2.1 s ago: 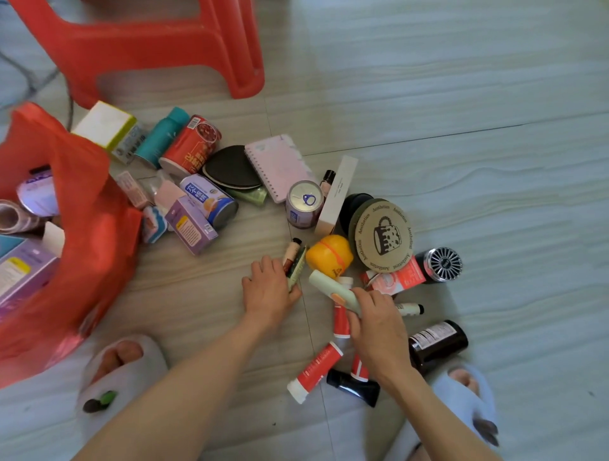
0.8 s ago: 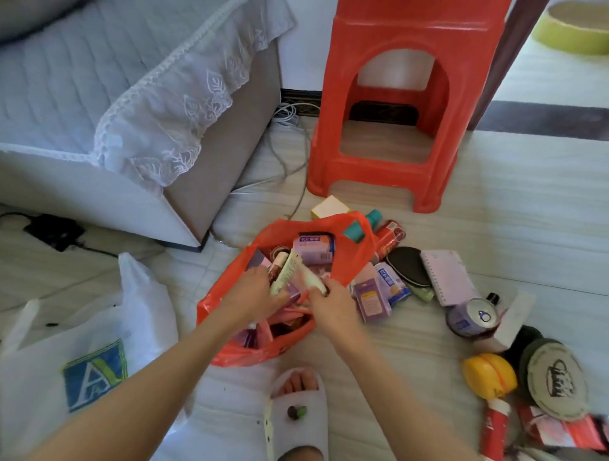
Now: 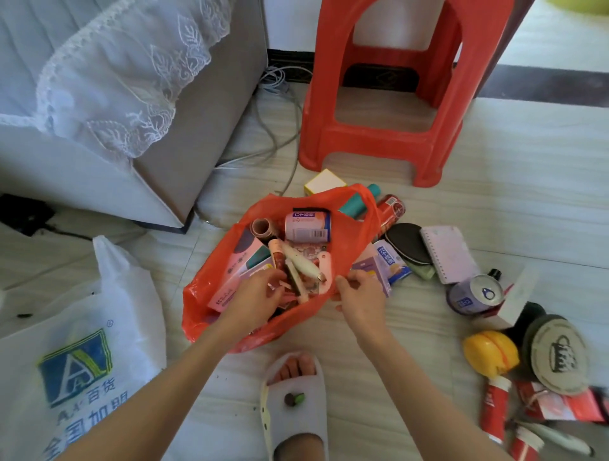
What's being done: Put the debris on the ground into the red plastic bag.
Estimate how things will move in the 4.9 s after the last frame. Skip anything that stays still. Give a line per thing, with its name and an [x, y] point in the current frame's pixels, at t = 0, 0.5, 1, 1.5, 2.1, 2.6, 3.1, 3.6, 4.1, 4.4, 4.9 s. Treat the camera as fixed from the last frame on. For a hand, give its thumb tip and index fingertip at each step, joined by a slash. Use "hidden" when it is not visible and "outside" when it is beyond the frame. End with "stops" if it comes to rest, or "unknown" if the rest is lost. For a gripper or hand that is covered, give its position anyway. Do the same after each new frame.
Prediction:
yellow plastic egg: [491, 353] [491, 353] [491, 353] [486, 353] [428, 329] [269, 263] [289, 244] stops
red tube with white cap: [495, 409] [495, 409] [495, 409] [492, 400] [481, 350] [320, 257] stops
red tube with white cap: outside outside outside outside outside outside outside outside outside [482, 459] [447, 418]
red tube with white cap: [524, 446] [524, 446] [524, 446] [524, 446] [524, 446] [524, 446] [524, 446] [524, 446] [524, 446] [524, 446] outside
cream tube with black cap: [559, 438] [559, 438] [559, 438] [559, 438] [559, 438] [559, 438] [559, 438] [559, 438] [559, 438] [559, 438] [524, 410]
left hand: [281, 283]/[290, 274] [431, 324]/[435, 307] [498, 373]/[509, 340] [486, 373]/[488, 327] [455, 358]/[436, 313] [289, 275]/[259, 249] [296, 253]/[268, 218] [443, 355]/[475, 306] [526, 439]/[561, 402] outside/[478, 431] [445, 424]/[440, 404]
right hand: [336, 276]/[333, 282] [480, 339]/[485, 314] [512, 416]/[514, 415] [492, 408]/[497, 414] [490, 360]/[484, 362] [324, 255]/[319, 274] [346, 276]/[357, 269] [513, 363]/[539, 334] [554, 453]/[559, 442] [514, 448]/[558, 418] [502, 436]/[541, 424]

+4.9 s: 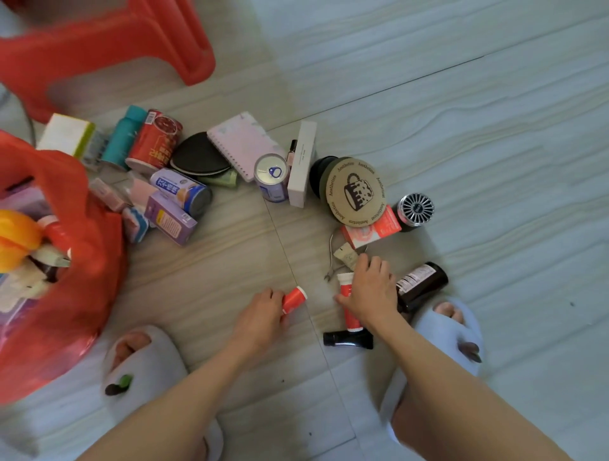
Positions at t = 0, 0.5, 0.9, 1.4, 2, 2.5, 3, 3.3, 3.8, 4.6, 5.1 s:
red tube with white cap: [289, 302] [282, 280] [202, 168] outside [16, 288] [21, 283] [10, 294] outside stops
red tube with white cap: [349, 302] [333, 281] [263, 215] outside [38, 227] [79, 235] [72, 244] [72, 275] [124, 292] stops
cream tube with black cap: [348, 256] [333, 249] [258, 158] outside outside hidden hidden hidden hidden hidden hidden
black tube: [348, 338] [348, 338] [348, 338] hidden hidden hidden hidden hidden hidden [360, 344] [353, 334]
dark brown bottle: [419, 284] [419, 284] [419, 284] [419, 284] [419, 284] [419, 284] [419, 284] [419, 284] [419, 284] [401, 294] [399, 297]
left hand: [287, 309]/[284, 293] [275, 286]/[276, 268] [173, 174]/[176, 145] outside outside outside [16, 351]/[21, 353] outside/[15, 350] outside [360, 334]/[370, 304] [341, 346]/[343, 333]
right hand: [335, 288]/[361, 260] [323, 285]/[341, 257] [218, 204]/[257, 171] outside outside/[5, 197] [48, 280]/[47, 253] [33, 249]/[24, 206] [27, 260]/[33, 244] [19, 219]/[8, 134] [439, 338]/[422, 301] [428, 323]/[420, 296]

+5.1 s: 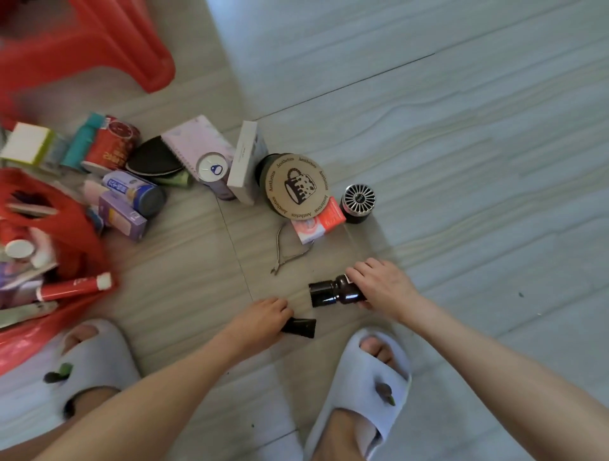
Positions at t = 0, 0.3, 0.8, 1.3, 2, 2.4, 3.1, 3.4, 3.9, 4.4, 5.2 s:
red plastic bag: [50, 266] [50, 266] [50, 266] [50, 266] [50, 266] [35, 273] [34, 273] [34, 277] [16, 277] outside outside
black tube: [299, 327] [257, 286] outside outside outside hidden hidden hidden hidden hidden hidden
dark brown bottle: [344, 290] [315, 250] outside outside outside outside outside stops
left hand: [281, 337]/[285, 325] [240, 296]/[247, 277] outside outside outside outside outside outside outside outside outside
right hand: [369, 314]/[361, 288] [316, 274]/[323, 238] outside outside outside outside [2, 226]/[29, 193] outside outside outside outside

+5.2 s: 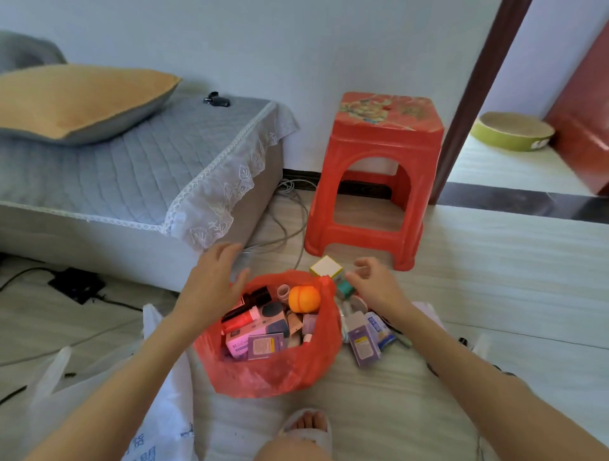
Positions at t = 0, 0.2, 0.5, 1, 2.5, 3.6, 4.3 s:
flat white box: [481, 347] [481, 347] [481, 347] [481, 347] [241, 314] [209, 338] [209, 338]
round cork coaster: [518, 409] [518, 409] [518, 409] [514, 409] [307, 293] [282, 312] [282, 312]
left hand: [244, 270]/[237, 247] [341, 244]/[338, 217] [456, 289]/[469, 260] [483, 367]/[478, 340] [234, 296]/[229, 293] [294, 294]/[292, 271] [459, 404]/[474, 378]
right hand: [343, 272]/[351, 262] [398, 252]/[407, 225] [528, 307]/[536, 276] [522, 390]/[534, 368] [317, 273]/[317, 275] [352, 279]/[350, 251] [513, 382]/[517, 361]

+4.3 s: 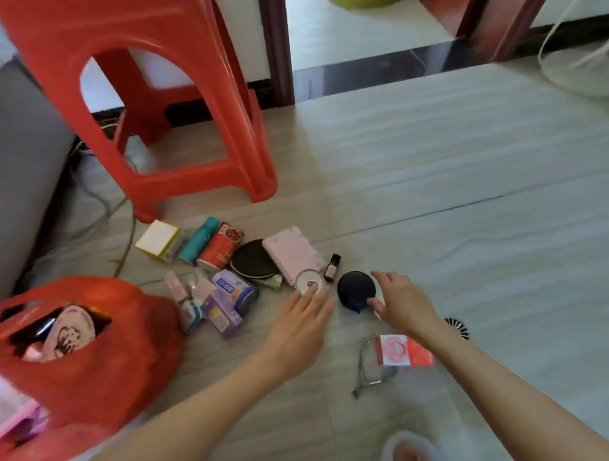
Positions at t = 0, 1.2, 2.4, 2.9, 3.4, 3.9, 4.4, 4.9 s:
red plastic bag: [86, 356] [86, 356] [86, 356] [86, 356] [98, 368] [111, 359] [125, 350] [132, 347]
lavender pull-tab can: [309, 284] [205, 269] outside outside outside stops
round black case: [356, 290] [301, 238] [42, 367] [53, 366] stops
left hand: [311, 351]/[326, 311] [212, 279]/[219, 206] [7, 431]/outside outside outside/[19, 431] outside outside outside
right hand: [367, 296]/[371, 268] [287, 277]/[288, 193] [15, 376]/outside [33, 336]/[92, 294] [8, 377]/[29, 355] [29, 360]/[28, 364] [59, 362]/[62, 364] outside

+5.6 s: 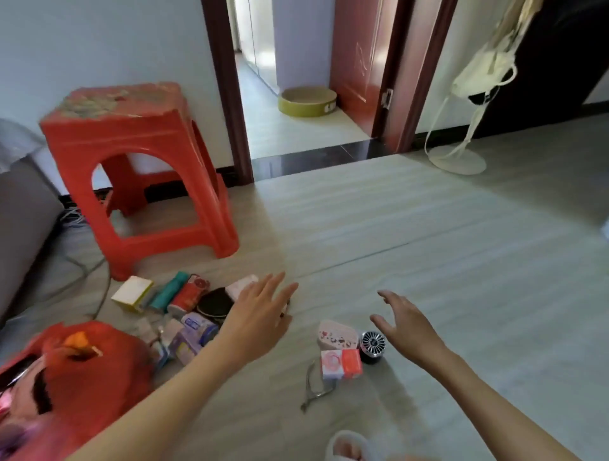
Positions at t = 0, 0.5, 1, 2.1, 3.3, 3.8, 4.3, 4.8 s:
red plastic bag: [71, 385] [71, 385] [71, 385] [71, 385] [71, 385] [71, 385] [71, 385] [81, 399]
red and white box: [341, 363] [341, 363] [310, 327] outside outside outside stops
small black and silver fan: [372, 346] [370, 345] [351, 314] [2, 387] [23, 366] outside outside outside
left hand: [286, 326]/[292, 288] [336, 401]/[338, 360] [302, 354]/[297, 340] outside outside outside outside outside
right hand: [370, 315]/[377, 288] [375, 359]/[365, 327] [345, 326]/[348, 293] [4, 404]/[14, 365] [14, 383]/[20, 346] outside outside outside

